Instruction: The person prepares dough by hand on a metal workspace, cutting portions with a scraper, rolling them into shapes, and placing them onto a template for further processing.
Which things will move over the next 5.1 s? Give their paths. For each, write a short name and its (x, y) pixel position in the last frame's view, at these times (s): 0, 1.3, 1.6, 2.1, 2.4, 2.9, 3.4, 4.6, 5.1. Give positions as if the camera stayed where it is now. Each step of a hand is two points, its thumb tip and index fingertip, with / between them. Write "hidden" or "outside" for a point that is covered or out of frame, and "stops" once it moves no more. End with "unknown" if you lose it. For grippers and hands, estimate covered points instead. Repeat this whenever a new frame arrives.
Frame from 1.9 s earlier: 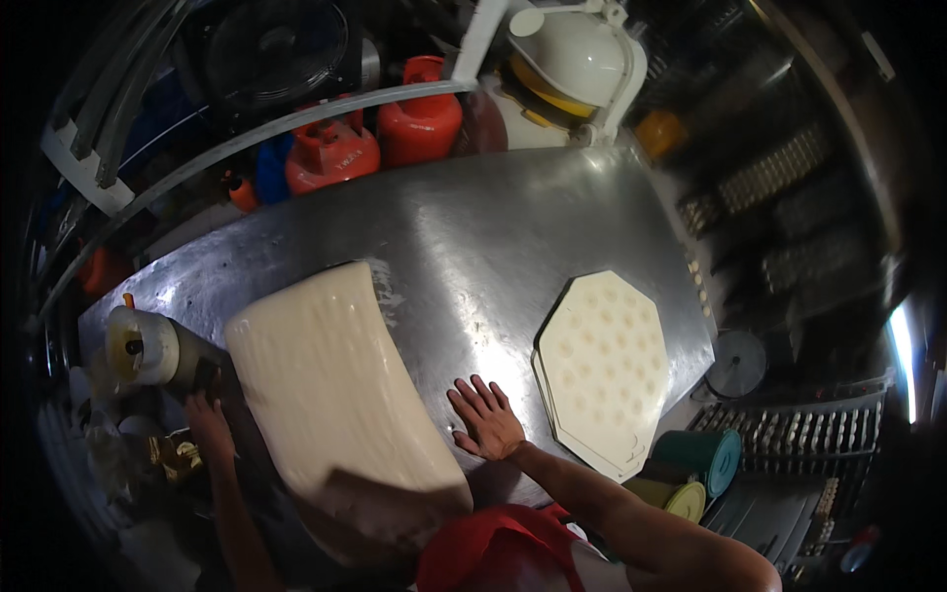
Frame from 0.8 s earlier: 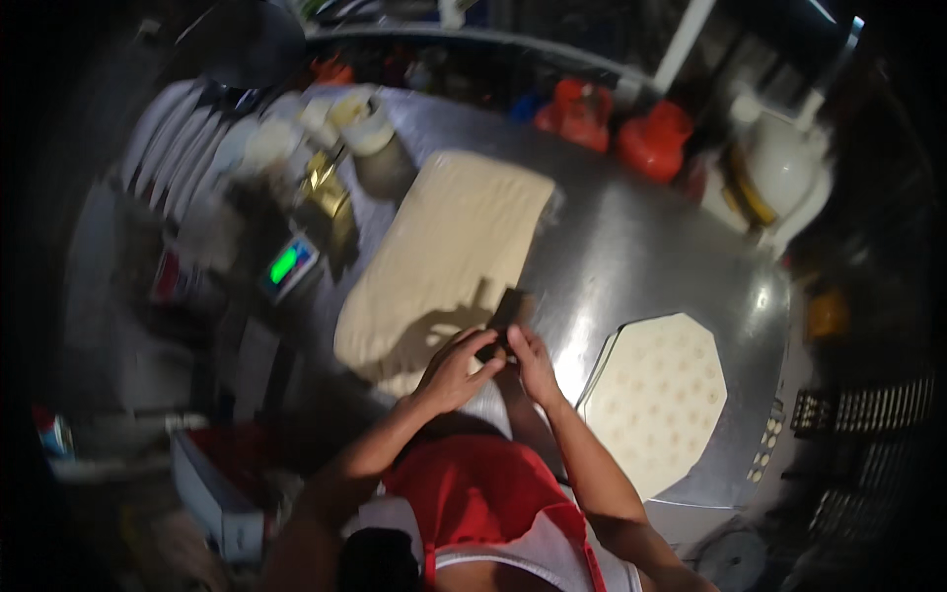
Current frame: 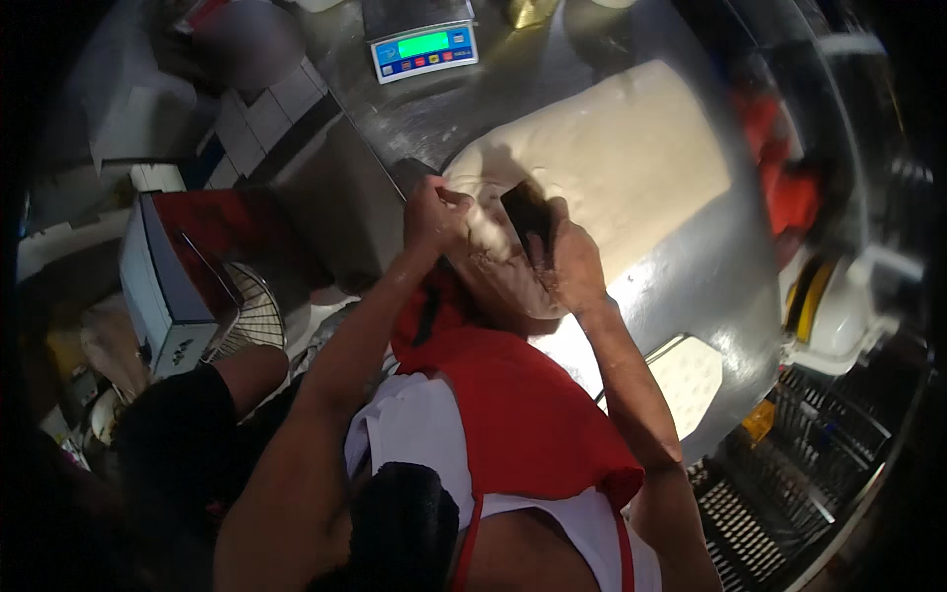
dark dough scraper with wooden handle: (528, 219) (585, 217) (592, 188) stops
stack of cream dimpled template plates: (681, 385) (681, 385) (681, 385) (646, 402) (641, 399) (664, 415) stops
long strip of dough: (496, 266) (527, 297) (527, 297) (527, 297) (527, 297) (527, 297) (492, 257) (724, 336) (734, 277)
left hand: (466, 197)/(446, 187) (484, 160)/(492, 137) (517, 209)/(525, 201) (614, 354)/(615, 338) (635, 363)/(626, 350) (547, 282)/(567, 274) (456, 237)/(450, 201) (673, 308)/(694, 294) (728, 245)/(739, 223)
right hand: (535, 238)/(546, 211) (589, 260)/(648, 218) (600, 347)/(631, 340) (629, 447)/(635, 456) (634, 441)/(638, 442) (658, 433)/(670, 433) (611, 379)/(626, 373) (676, 331)/(699, 316) (729, 251)/(748, 251)

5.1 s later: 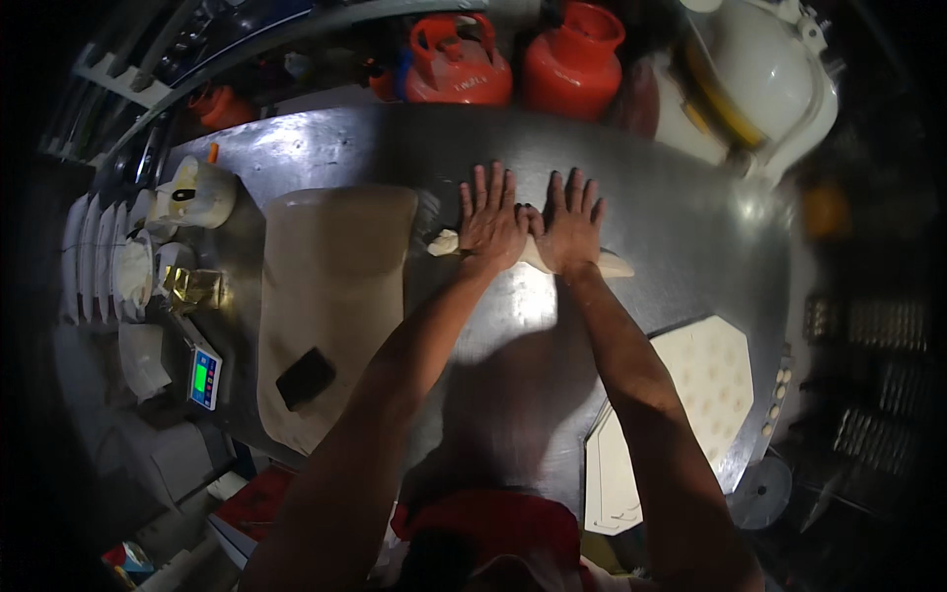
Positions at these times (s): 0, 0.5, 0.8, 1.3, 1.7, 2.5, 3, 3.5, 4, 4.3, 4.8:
stack of cream dimpled template plates: (681, 411) (681, 411) (681, 411) (681, 411) (681, 411) (671, 406) (671, 420) (622, 447) (567, 477) stops
long strip of dough: (530, 253) (528, 313) (532, 283) (543, 245) (535, 300) (382, 365) (382, 365) (382, 365) (382, 365) (414, 358) (409, 396)
left hand: (523, 207)/(510, 171) (518, 354)/(528, 315) (548, 283)/(539, 239) (545, 213)/(515, 170) (515, 313)/(507, 279) (489, 425)/(489, 399) (588, 442)/(588, 424) (536, 439)/(529, 407) (440, 404)/(443, 373) (417, 352)/(426, 320) (439, 368)/(441, 369)
right hand: (534, 208)/(561, 173) (539, 347)/(562, 307) (576, 282)/(603, 248) (614, 210)/(647, 190) (583, 324)/(609, 297) (748, 360)/(760, 357) (740, 370)/(743, 375) (700, 383)/(713, 386) (615, 402)/(631, 381) (613, 423)/(631, 411) (614, 440)/(637, 421)

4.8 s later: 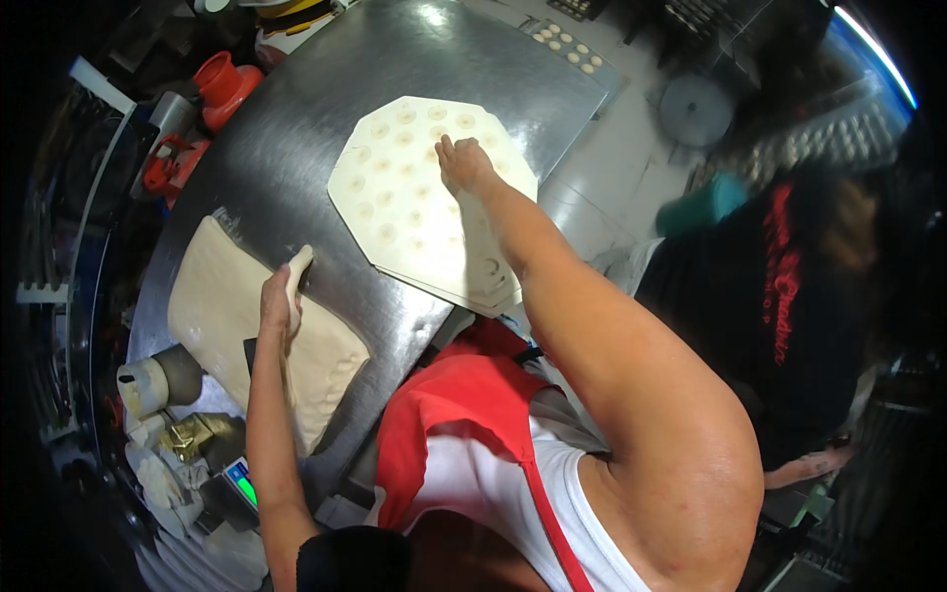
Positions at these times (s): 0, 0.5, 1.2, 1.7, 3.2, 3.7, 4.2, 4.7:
long strip of dough: (291, 293) (333, 231) (336, 266) (350, 324) (361, 266) (366, 262) (371, 251) (386, 238)
small dough ball: hidden hidden hidden (345, 286) (349, 149) stops
small dough ball: hidden hidden hidden hidden (359, 215) (389, 173) (362, 127) (362, 127)
left hand: (290, 264)/(301, 269) (328, 215)/(340, 214) (341, 258)/(343, 249) (372, 297)/(370, 302) (371, 244)/(370, 244) (358, 239)/(349, 222) (374, 228)/(346, 209) (405, 210)/(399, 206)
right hand: (450, 167)/(441, 143) (400, 101)/(391, 106) (341, 236)/(333, 222) (329, 294)/(364, 278) (343, 229)/(368, 221) (394, 177)/(389, 178) (361, 219)/(358, 210) (377, 180)/(394, 183)

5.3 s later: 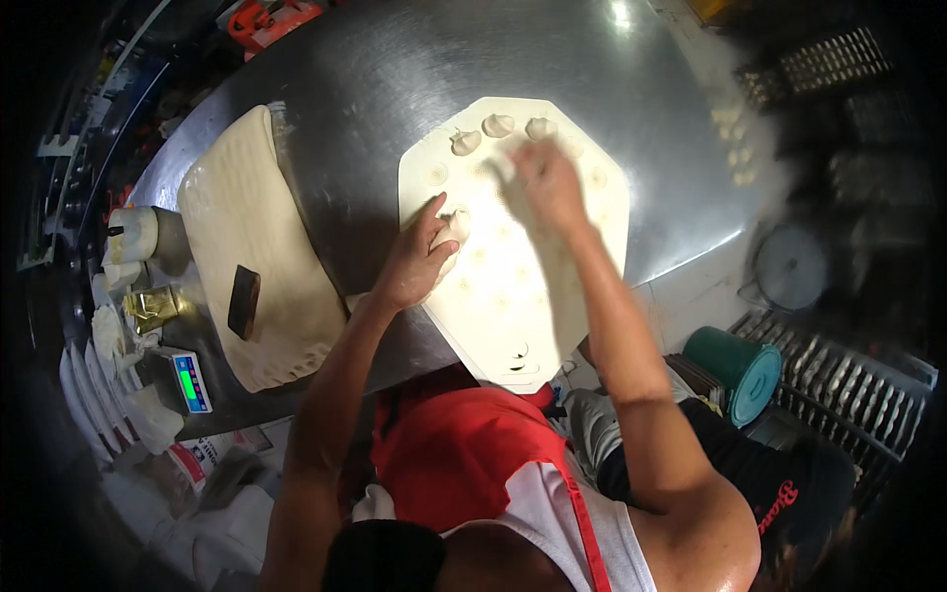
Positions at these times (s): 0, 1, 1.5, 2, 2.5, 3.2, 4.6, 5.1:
long strip of dough: (444, 249) (443, 246) (439, 268) (440, 260) (439, 251) (412, 274) (403, 289) (424, 291)
small dough ball: hidden hidden (476, 241) (493, 198) (483, 168) stops
small dough ball: hidden hidden hidden hidden (470, 220) (450, 175) stops
left hand: (453, 246)/(447, 203) (452, 238)/(456, 205) (472, 258)/(462, 251) (464, 230)/(456, 208) (446, 256)/(443, 241) (413, 254)/(415, 226) (408, 284)/(401, 249) (443, 290)/(437, 284)
right hand: (509, 162)/(518, 153) (525, 156)/(529, 152) (463, 244)/(485, 239) (485, 198)/(487, 180) (452, 220)/(460, 207) (436, 185)/(442, 169) (417, 245)/(419, 224) (420, 258)/(432, 253)

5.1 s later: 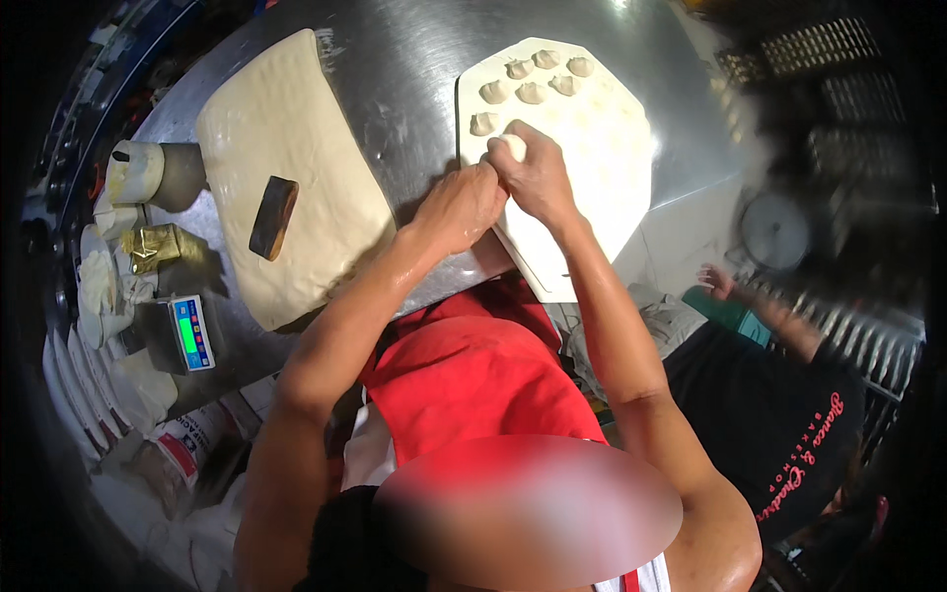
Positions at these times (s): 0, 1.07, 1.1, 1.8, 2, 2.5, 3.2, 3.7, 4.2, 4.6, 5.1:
dark dough scraper with wooden handle: (274, 218) (274, 218) (274, 218) (274, 218) (274, 218) (246, 211) (263, 330) (362, 261) (336, 211) (315, 201) (315, 201)
long strip of dough: (476, 192) (482, 181) (483, 183) (393, 273) (337, 322) (285, 325) hidden hidden hidden hidden hidden
long strip of dough: hidden hidden hidden hidden hidden hidden hidden (331, 284) (339, 282) (297, 359) (341, 301)
small dough ball: (511, 147) (509, 125) stops
small dough ball: hidden (519, 156) (524, 151) (530, 106) (541, 110) stops
left hand: (497, 188)/(487, 188) (502, 184)/(492, 186) (509, 183)/(497, 185) (395, 274)/(373, 283) (340, 324)/(326, 342) (283, 324)/(276, 325) (290, 311)/(289, 315) (293, 311)/(287, 308) (302, 298)/(278, 307) (280, 370)/(236, 357) (392, 304)/(367, 267)
right hand: (489, 146)/(493, 149) (488, 157)/(500, 155) (497, 148)/(504, 148) (518, 115)/(526, 99) (386, 185)/(381, 174) (272, 213)/(249, 212) (271, 319)/(239, 333) (381, 244)/(345, 256) (351, 229)/(315, 190) (354, 352)/(325, 314) (394, 294)/(392, 270)

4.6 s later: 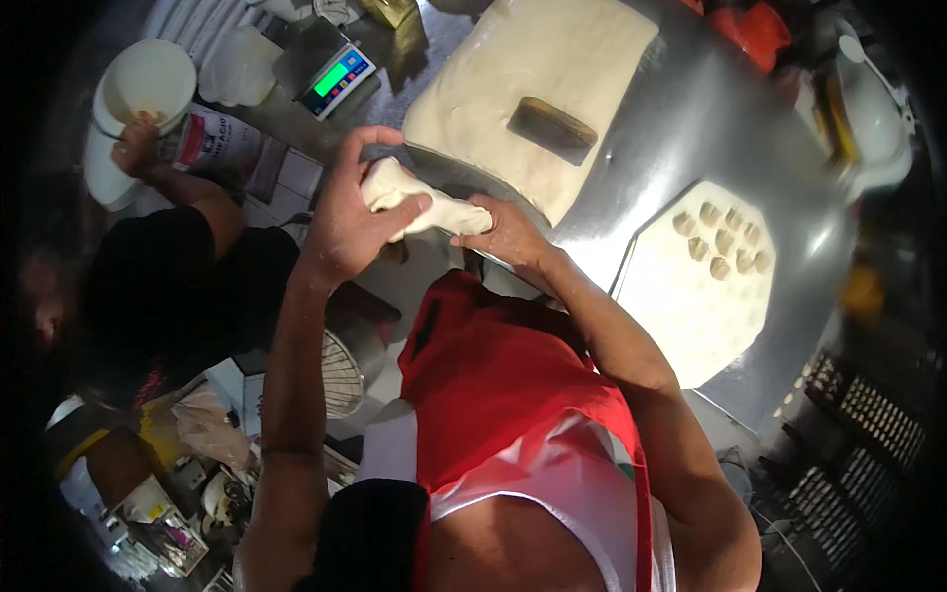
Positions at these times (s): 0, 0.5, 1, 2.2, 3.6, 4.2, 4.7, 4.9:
stack of cream dimpled template plates: (695, 281) (695, 281) (695, 281) (695, 281) (695, 281) (695, 281) (679, 270) (691, 271)
long strip of dough: (423, 204) (475, 206) (501, 249) (492, 236) (496, 242) (491, 241) (498, 243) (511, 224)
small dough ball: (744, 260) (744, 260) (744, 260) (747, 254) (751, 256) (766, 255) stops
left hand: (426, 199)/(402, 147) (506, 252)/(524, 211) (482, 262)/(475, 244) (559, 262)/(567, 243) (562, 258)/(562, 242) (554, 258)/(555, 240) (575, 257)/(573, 235) (588, 213)/(583, 215)
right hand: (456, 249)/(461, 201) (514, 248)/(527, 231) (529, 252)/(575, 222) (743, 265)/(747, 242) (736, 254)/(741, 250) (759, 256)/(764, 248) (751, 284)/(757, 288) (758, 290)/(772, 291)

